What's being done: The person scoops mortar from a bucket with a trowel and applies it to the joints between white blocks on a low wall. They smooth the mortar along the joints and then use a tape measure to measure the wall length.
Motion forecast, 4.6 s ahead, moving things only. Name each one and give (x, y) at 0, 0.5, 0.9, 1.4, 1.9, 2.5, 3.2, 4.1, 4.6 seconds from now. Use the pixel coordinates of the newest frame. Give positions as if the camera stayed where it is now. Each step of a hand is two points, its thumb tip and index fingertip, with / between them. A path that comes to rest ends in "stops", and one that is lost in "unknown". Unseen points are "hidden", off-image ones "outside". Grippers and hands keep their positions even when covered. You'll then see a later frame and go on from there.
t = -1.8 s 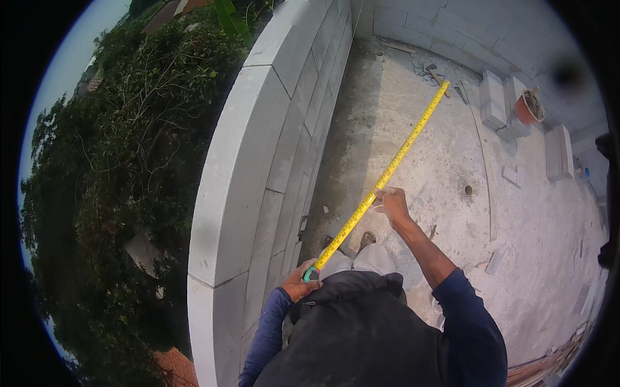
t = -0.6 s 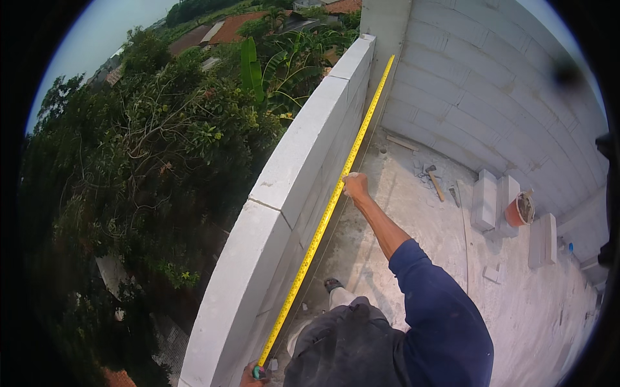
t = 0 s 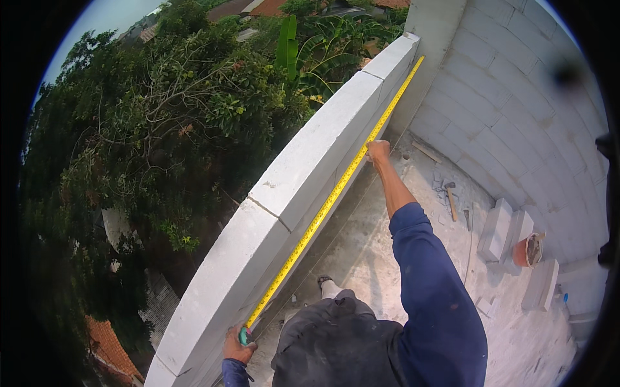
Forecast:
green tape measure with yellow blade: (244, 336) (251, 319) (247, 315) (249, 314) (253, 314) (236, 322) (218, 320) (225, 328) (230, 339)
left hand: (256, 346)/(243, 326) (261, 327)/(243, 304) (259, 324)/(244, 302) (259, 324)/(243, 304) (261, 324)/(245, 304) (244, 349)/(226, 333) (232, 360)/(217, 344) stops
right hand: (367, 143)/(366, 145) (366, 130)/(364, 132) (365, 122)/(365, 125) (366, 121)/(365, 122) (368, 120)/(369, 120) (371, 106)/(370, 106) (376, 104)/(372, 106) (372, 100)/(368, 101) (370, 109)/(368, 110)

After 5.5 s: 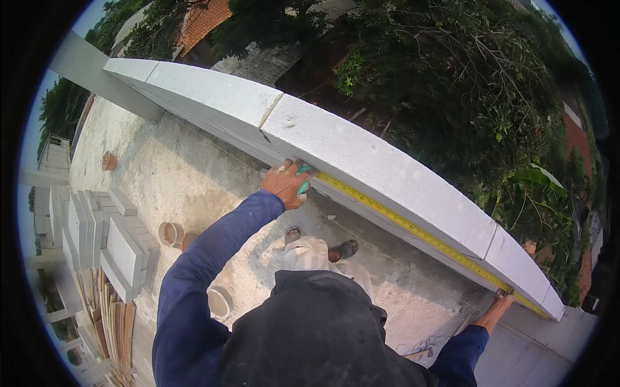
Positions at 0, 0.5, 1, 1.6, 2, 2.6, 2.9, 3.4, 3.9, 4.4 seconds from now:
green tape measure with yellow blade: (303, 178) (303, 194) (262, 194) (241, 192) (234, 195) (243, 203) (247, 201) stops
left hand: (302, 196)/(312, 170) (293, 207)/(311, 185) (253, 205)/(272, 188) (237, 202)/(251, 184) (230, 204)/(246, 186) (237, 213)/(255, 192) (240, 212)/(258, 191) (244, 206)/(263, 184) (243, 209)/(263, 187) (243, 211)/(265, 188)
right hand: (514, 287)/(511, 283) (462, 269)/(461, 264) (330, 202)/(334, 202) (321, 166)/(317, 178) (320, 166)/(316, 178) (321, 170)/(319, 176) (331, 173)/(328, 179) (329, 174)/(327, 182) (327, 183)/(326, 189) (335, 222)/(335, 227)

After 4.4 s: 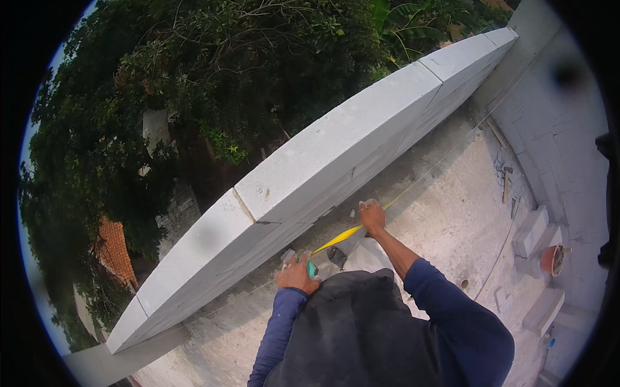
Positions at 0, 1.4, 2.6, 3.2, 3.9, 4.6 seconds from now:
green tape measure with yellow blade: (311, 269) (338, 284) (157, 335) (132, 337) (119, 338) (116, 339)
left hand: (318, 280)/(306, 252) (350, 296)/(334, 273) (173, 338)/(161, 321) (146, 345)/(139, 329) (137, 338)/(135, 328) (136, 338)/(135, 327)
right hand: (361, 206)/(366, 208) (398, 170)/(396, 173) (325, 160)/(325, 167) (332, 157)/(332, 164) (326, 160)/(327, 168) (208, 213)/(223, 206)

